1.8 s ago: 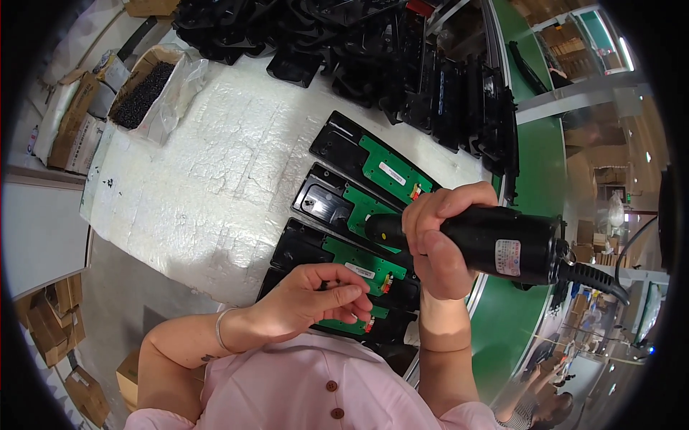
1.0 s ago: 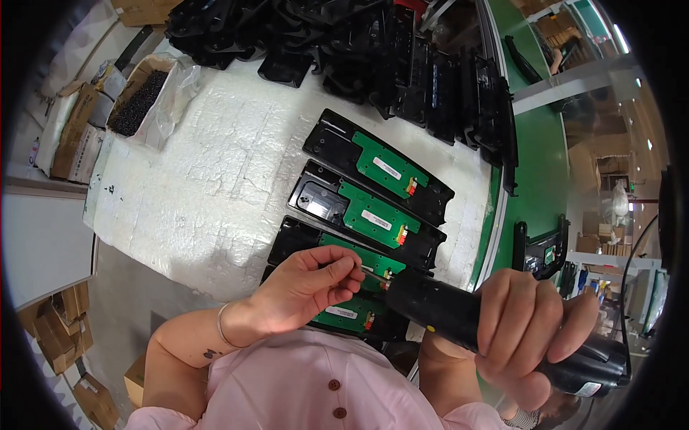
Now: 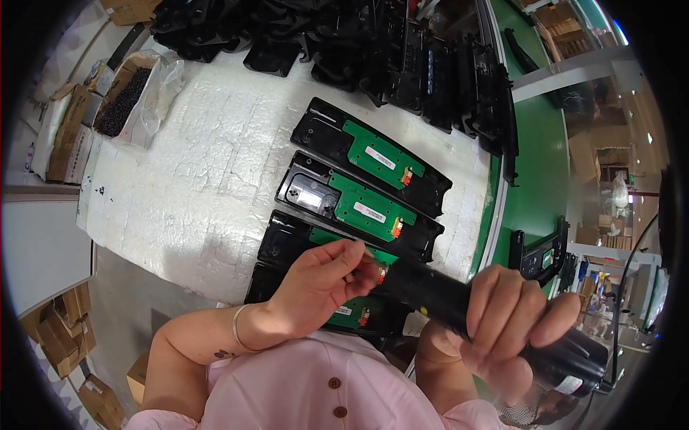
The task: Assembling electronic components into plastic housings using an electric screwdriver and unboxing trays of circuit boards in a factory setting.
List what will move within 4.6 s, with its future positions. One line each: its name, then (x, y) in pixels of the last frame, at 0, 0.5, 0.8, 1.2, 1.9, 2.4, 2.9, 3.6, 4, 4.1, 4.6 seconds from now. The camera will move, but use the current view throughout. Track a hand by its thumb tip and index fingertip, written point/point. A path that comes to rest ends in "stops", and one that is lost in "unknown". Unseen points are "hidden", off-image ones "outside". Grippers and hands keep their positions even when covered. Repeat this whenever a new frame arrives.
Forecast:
black electric screwdriver: (490, 320) (479, 244) (471, 240) (511, 319) (506, 236) (497, 214) (527, 299) (522, 238) (503, 203) (498, 196) (509, 211)
handful of small black screws: (347, 279) (337, 287) (332, 274) (336, 267) (358, 285) (342, 271) (354, 276) (370, 281) (348, 274) (345, 271) (349, 279)
left hand: (357, 249)/(376, 258) (368, 288)/(381, 289) (361, 279)/(367, 280) (357, 258)/(365, 256) (371, 259)/(391, 270) (370, 273)/(380, 276) (370, 250)/(382, 251) (378, 249)/(400, 260) (373, 272)/(386, 277) (374, 273)/(385, 277) (362, 252)/(376, 258)
right hand: (504, 370)/(542, 329) (452, 236)/(475, 210) (433, 232)/(455, 206) (525, 368)/(566, 327) (496, 230)/(520, 208) (473, 203)/(485, 182) (552, 333)/(577, 297) (509, 232)/(533, 212) (483, 191)/(494, 165) (479, 185)/(490, 163) (491, 203)/(507, 178)

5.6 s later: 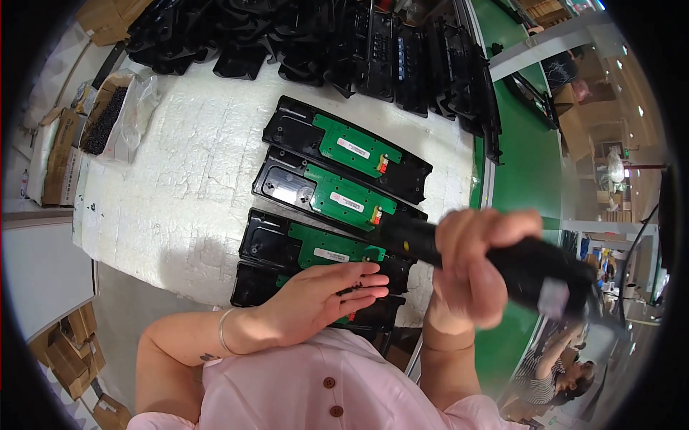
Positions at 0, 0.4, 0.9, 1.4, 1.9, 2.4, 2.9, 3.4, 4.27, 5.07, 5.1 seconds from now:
black electric screwdriver: (490, 259) (480, 235) (474, 237) (505, 329) (509, 329) (513, 245) (503, 217) (499, 215) (520, 298) (493, 286) (491, 285)
handful of small black screws: (349, 288) (330, 279) (331, 281) (352, 286) (358, 283) (359, 282) (341, 253) (337, 247) (343, 270) (338, 274) (338, 273)
left hand: (354, 258)/(380, 265) (355, 280)/(369, 283) (347, 255)/(359, 258) (361, 256)/(373, 262) (367, 250)/(374, 267) (369, 251)/(391, 259) (362, 252)/(374, 252) (358, 245)/(368, 242) (352, 239)/(365, 245) (347, 257)/(364, 265) (348, 255)/(363, 263)
right hand: (483, 266)/(510, 241) (447, 226)/(473, 204) (444, 244)/(477, 220) (557, 386)/(549, 358) (505, 398)/(553, 352) (504, 239)/(525, 219) (481, 204)/(501, 186) (473, 208)/(497, 189) (544, 344)/(572, 304) (479, 293)/(504, 268) (475, 289)/(501, 265)

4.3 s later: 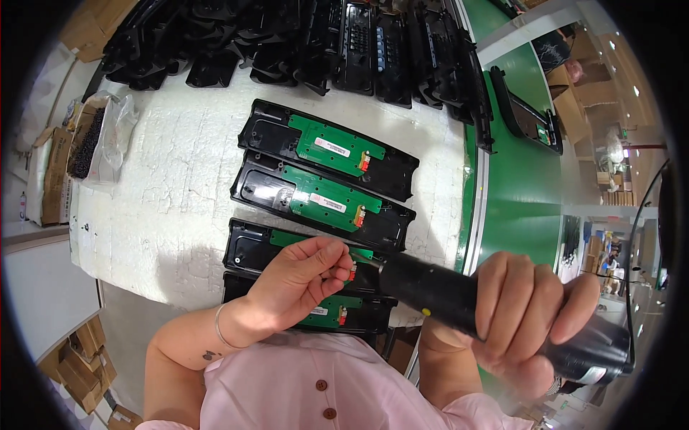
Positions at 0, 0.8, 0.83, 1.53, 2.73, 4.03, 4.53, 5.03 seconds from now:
black electric screwdriver: (501, 315) (477, 293) (476, 291) (466, 291) (446, 267) (408, 348) (393, 252) (374, 261)
handful of small black screws: (322, 277) (320, 280) (319, 279) (310, 263) (307, 305) (311, 311) (287, 308) (272, 298)
left hand: (329, 244)/(344, 250) (327, 262)/(346, 268) (328, 261)/(345, 267) (338, 258)/(347, 257) (329, 302)/(340, 310) (314, 282)/(344, 286) (310, 301)/(329, 304) (299, 292)/(312, 290)
right hand: (524, 370)/(564, 320) (461, 301)/(489, 272) (457, 296)/(486, 269) (427, 293)/(458, 270) (413, 264)/(443, 233) (404, 384)/(459, 340) (353, 243)/(382, 207) (338, 262)/(377, 224)

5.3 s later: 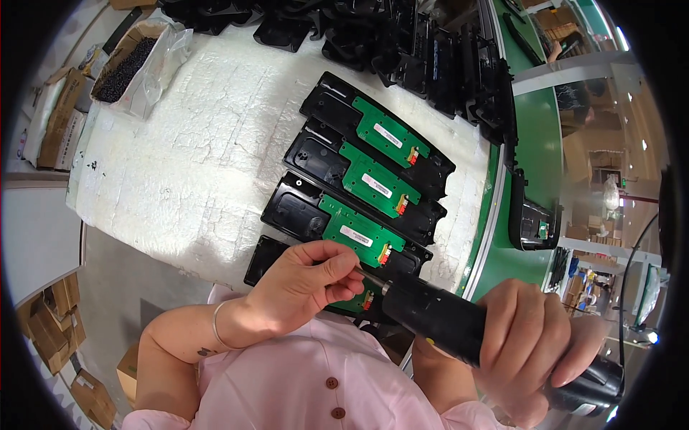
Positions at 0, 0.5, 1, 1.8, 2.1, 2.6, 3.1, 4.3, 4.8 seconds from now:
black electric screwdriver: (497, 341) (462, 231) (434, 199) (491, 341) (482, 351) (474, 251) (467, 234) (477, 366) (467, 357)
handful of small black screws: (329, 285) (337, 286) (302, 280) (315, 281) (321, 292) (320, 300) (312, 290) (326, 298) (323, 301)
left hand: (342, 254)/(355, 256) (334, 262)/(362, 262) (334, 277)/(351, 282) (324, 251)/(339, 248) (327, 258)/(343, 263) (339, 284)/(360, 287) (344, 291)/(356, 292) (338, 266)/(349, 277) (337, 269)/(351, 283)
right hand: (531, 419)/(568, 375) (435, 226)/(465, 182) (380, 188)/(403, 152) (506, 429)/(558, 361) outside/(550, 385) (460, 245)/(477, 208) (451, 228)/(469, 196) outside/(539, 413) (488, 415)/(529, 383)

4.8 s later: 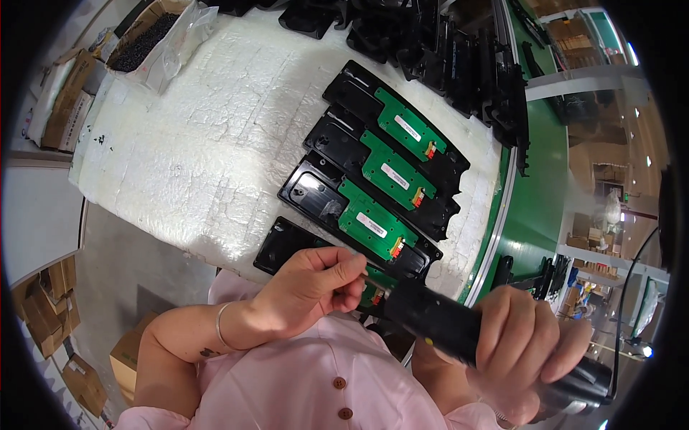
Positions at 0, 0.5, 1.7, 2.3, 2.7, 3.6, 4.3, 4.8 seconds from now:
black electric screwdriver: (495, 344) (481, 259) (493, 355) (487, 282) (482, 282) (510, 279) (502, 265) (516, 350)
handful of small black screws: (337, 290) (333, 303) (342, 297) (341, 294) (339, 285) (364, 298) (346, 285) (354, 274)
left hand: (354, 257)/(367, 272) (351, 289)/(367, 302) (354, 265)/(369, 276) (368, 293)/(384, 294) (367, 283)/(380, 286) (372, 275)/(390, 282) (375, 291)/(383, 289) (377, 271)/(386, 271)
right hand: (517, 402)/(554, 369) (459, 262)/(487, 230) (512, 420)/(549, 387) (463, 284)/(495, 258) (449, 284)/(481, 257) (513, 281)/(533, 255) (482, 261)/(509, 241) (545, 399)/(572, 370)

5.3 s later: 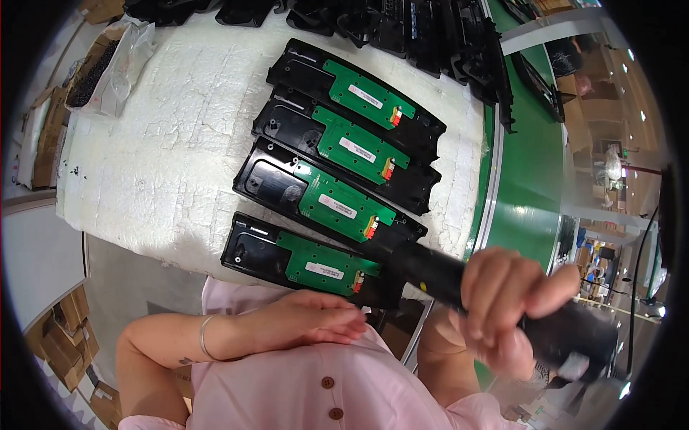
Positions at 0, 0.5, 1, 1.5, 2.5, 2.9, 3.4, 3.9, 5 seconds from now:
black electric screwdriver: (500, 301) (502, 236) (496, 233) (506, 238) (484, 283) (473, 275) (490, 317) (475, 342) (498, 295)
handful of small black screws: (328, 317) (346, 298) (330, 284) (331, 288) (348, 301) (325, 290) (325, 280) (338, 299) (324, 277)
left hand: (346, 305)/(362, 310) (357, 277)/(381, 284) (360, 289)/(364, 298) (347, 259)/(359, 267) (355, 280)/(374, 288) (353, 292)/(363, 296) (346, 274)/(356, 275) (348, 269)/(371, 276) (346, 271)/(359, 270)
right hand: (502, 350)/(541, 301) (495, 236)/(510, 195) (457, 230)/(489, 201) (488, 252)/(519, 217) (479, 299)/(506, 261) (454, 289)/(484, 255) (500, 369)/(533, 330) (486, 397)/(522, 361) (503, 335)/(538, 294)

